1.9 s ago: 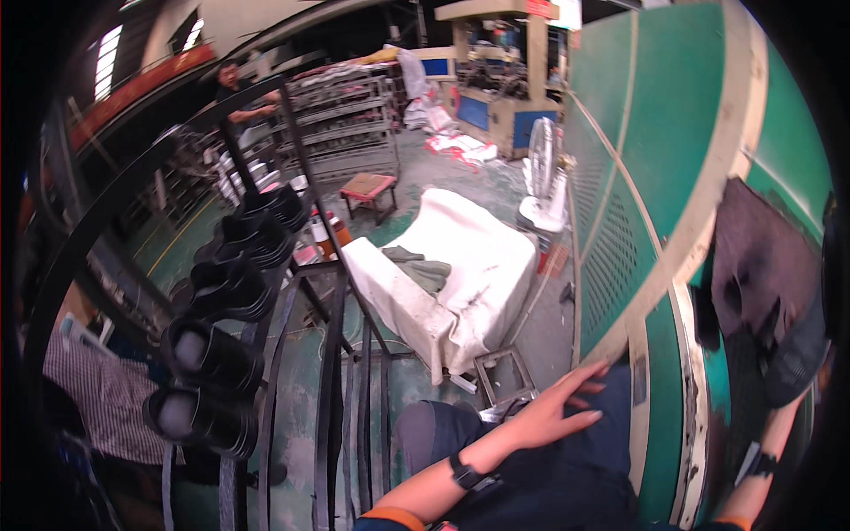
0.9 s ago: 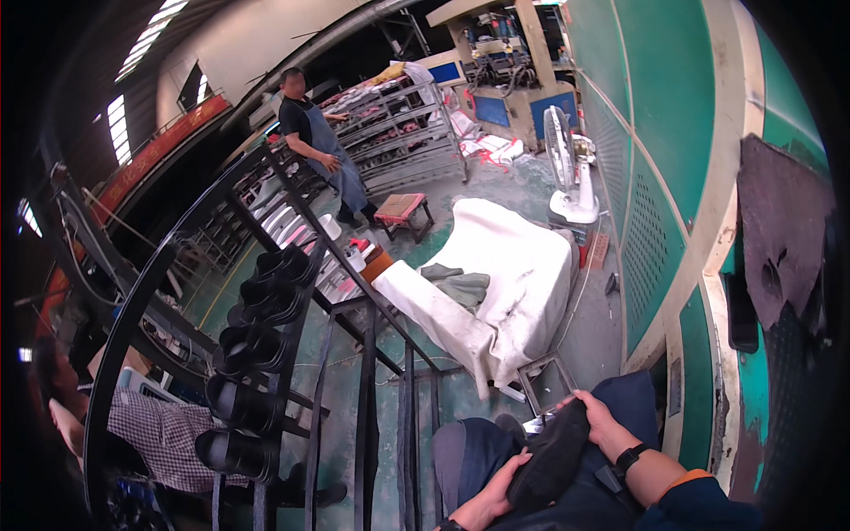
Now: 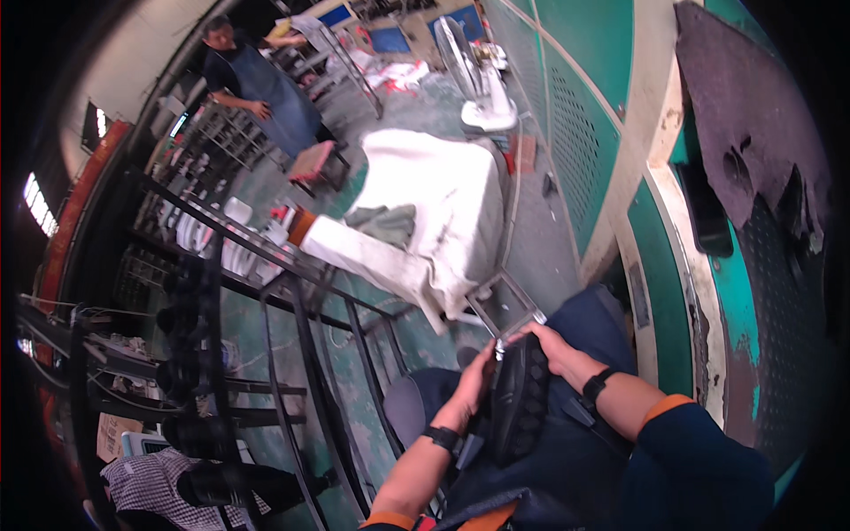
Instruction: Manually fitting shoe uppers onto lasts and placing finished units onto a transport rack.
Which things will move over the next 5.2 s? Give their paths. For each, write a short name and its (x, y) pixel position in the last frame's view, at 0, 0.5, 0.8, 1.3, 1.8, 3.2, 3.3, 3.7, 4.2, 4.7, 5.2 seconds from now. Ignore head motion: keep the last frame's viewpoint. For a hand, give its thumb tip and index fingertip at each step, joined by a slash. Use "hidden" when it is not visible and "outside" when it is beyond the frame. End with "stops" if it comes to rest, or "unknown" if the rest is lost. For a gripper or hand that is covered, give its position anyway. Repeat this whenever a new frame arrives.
black slip-on shoe: (517, 398) (506, 395) (508, 400) (500, 404) (503, 408) (357, 473) (362, 461) (230, 520) outside stops
left hand: (490, 345)/(500, 340) (462, 331)/(488, 331) (484, 329)/(499, 330) (468, 348)/(489, 345) (482, 408)/(505, 402) (398, 507)/(352, 462) (403, 466)/(343, 436) (394, 488)/(372, 509) outside (405, 398)/(406, 383) (445, 424)/(445, 410)
right hand: (522, 327)/(511, 339) (489, 334)/(482, 341) (490, 342)/(484, 346) (485, 324)/(476, 338) (487, 301)/(474, 324) (395, 364)/(393, 373) (416, 404)/(400, 420) (342, 490)/(288, 443) (410, 419)/(401, 412) (759, 208)/(754, 178) (792, 240)/(795, 245)

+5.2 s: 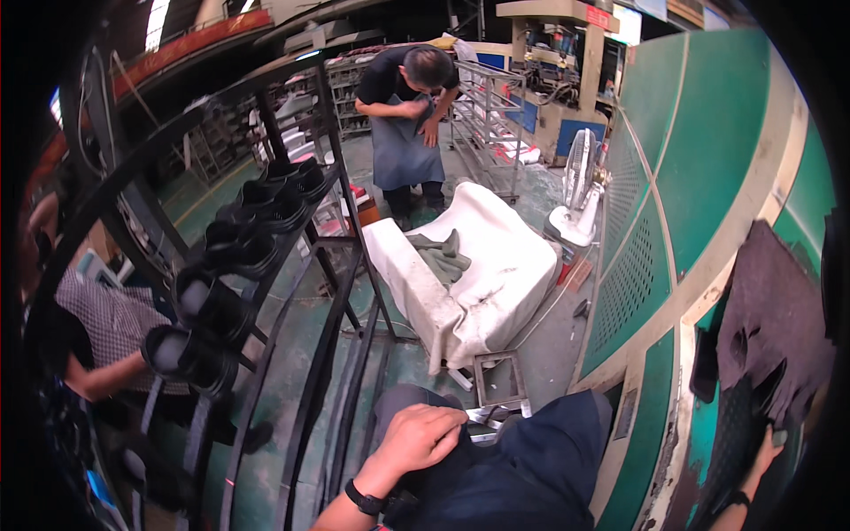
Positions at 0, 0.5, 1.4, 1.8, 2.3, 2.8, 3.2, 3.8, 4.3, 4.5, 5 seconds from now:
black slip-on shoe: hidden hidden (509, 436) (503, 442) (508, 445) (503, 447) (497, 444) (491, 445) (490, 443) (487, 445) (511, 426)
left hand: (455, 427)/(463, 416) (526, 426)/(546, 367) (493, 421)/(510, 425) (485, 432)/(486, 425) (517, 394)/(520, 398) (507, 390)/(516, 397) (506, 371)/(510, 373) (495, 381)/(509, 386) (470, 431)/(503, 446) (469, 439)/(503, 451) (480, 434)/(498, 408)

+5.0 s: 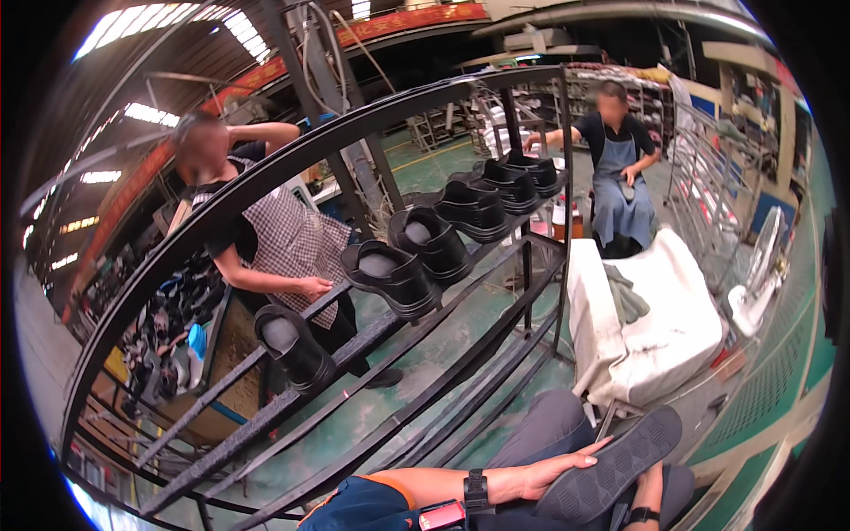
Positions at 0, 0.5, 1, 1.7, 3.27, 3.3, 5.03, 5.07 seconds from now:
black slip-on shoe: (611, 467) (549, 406) (540, 409) (565, 408) hidden hidden (355, 311) (355, 311)
olive green shoe last: hidden (592, 435) (579, 464) (648, 312) stops
left hand: (592, 458)/(613, 445) (528, 411)/(541, 411) (510, 417)/(542, 413) (537, 443)/(547, 382) (558, 411)/(573, 402) (563, 416)/(578, 408) (591, 473)/(588, 468) (594, 472)/(590, 468)
right hand: (660, 418)/(647, 415) (612, 436)/(583, 444) (603, 445)/(580, 453) (592, 425)/(572, 433) (769, 463)/(769, 450) unknown

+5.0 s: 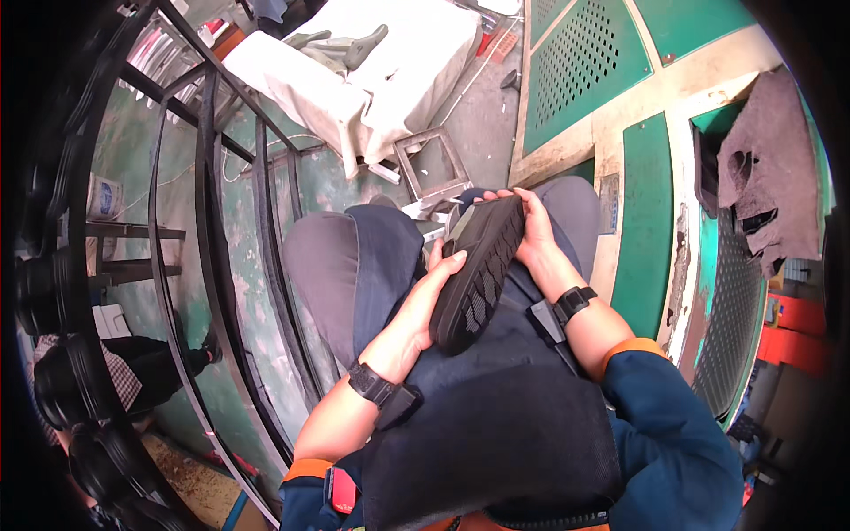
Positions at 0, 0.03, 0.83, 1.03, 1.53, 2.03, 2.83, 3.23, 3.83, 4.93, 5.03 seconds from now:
black slip-on shoe: (477, 275) (479, 271) (459, 266) (469, 264) (461, 262) (460, 273) (463, 266) (461, 274) (449, 256) stops
left hand: (459, 256)/(446, 241) (461, 251)/(447, 238) (450, 189)/(448, 186) (458, 196)/(461, 203) (446, 193)/(445, 191) (444, 198)/(446, 198) (441, 188)/(450, 196) (447, 196)/(449, 201) (422, 171)/(439, 182) (417, 200)/(442, 203) (419, 228)/(446, 235)
right hand: (518, 188)/(499, 194) (519, 187)/(500, 192) (482, 180)/(469, 191) (497, 183)/(479, 194) (486, 187)/(467, 196) (489, 197)/(467, 203) (484, 191)/(459, 199) (485, 200)/(460, 207) (446, 186)/(433, 195) (451, 159)/(432, 183) (459, 149)/(436, 171)

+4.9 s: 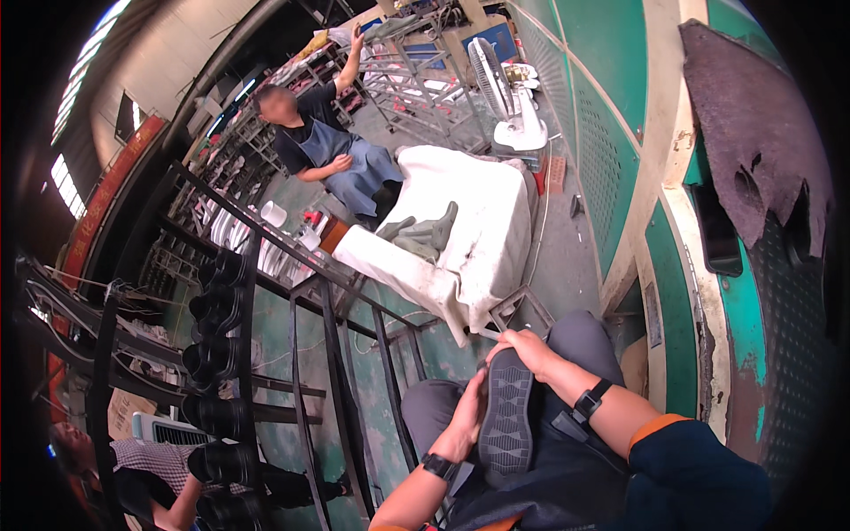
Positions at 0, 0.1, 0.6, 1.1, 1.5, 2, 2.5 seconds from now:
black slip-on shoe: (507, 414) (505, 411) (500, 425) (531, 392) (401, 409) (451, 427) (391, 388)
olive green shoe last: hidden hidden hidden hidden (484, 251) (439, 234) (439, 234)
left hand: (482, 372)/(506, 368) (486, 392)/(512, 392) (482, 438)/(507, 431) (480, 452)/(481, 394) (379, 467)/(394, 420) (430, 484)/(366, 438) (405, 455)/(378, 458)
right hand: (501, 335)/(491, 356) (506, 324)/(493, 346) (490, 324)/(476, 351) (532, 335)/(522, 343) (496, 263)/(461, 287) (447, 382)/(437, 406) (439, 430)/(412, 401)

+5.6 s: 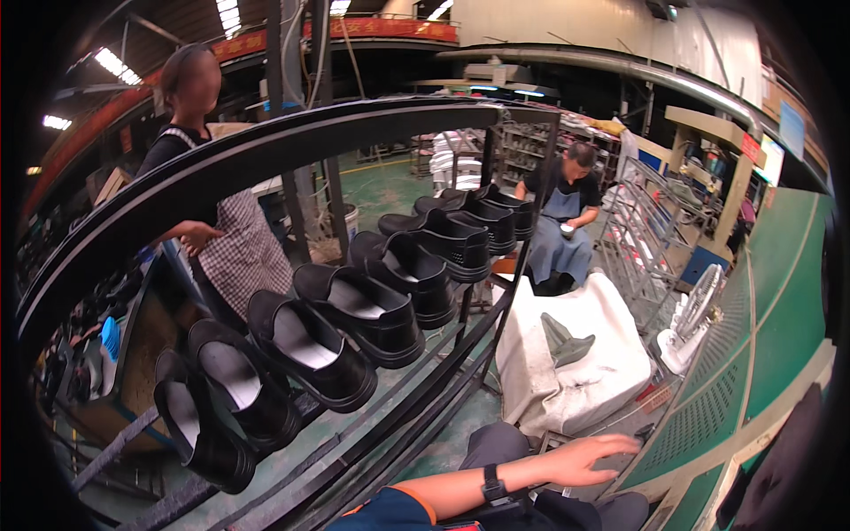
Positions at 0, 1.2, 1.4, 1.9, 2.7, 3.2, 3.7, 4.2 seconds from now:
black slip-on shoe: hidden (565, 506) (556, 504) (541, 512) stops
left hand: (612, 476)/(638, 448) (572, 488)/(576, 501) (563, 485)/(568, 494) (574, 474)/(568, 466) stops

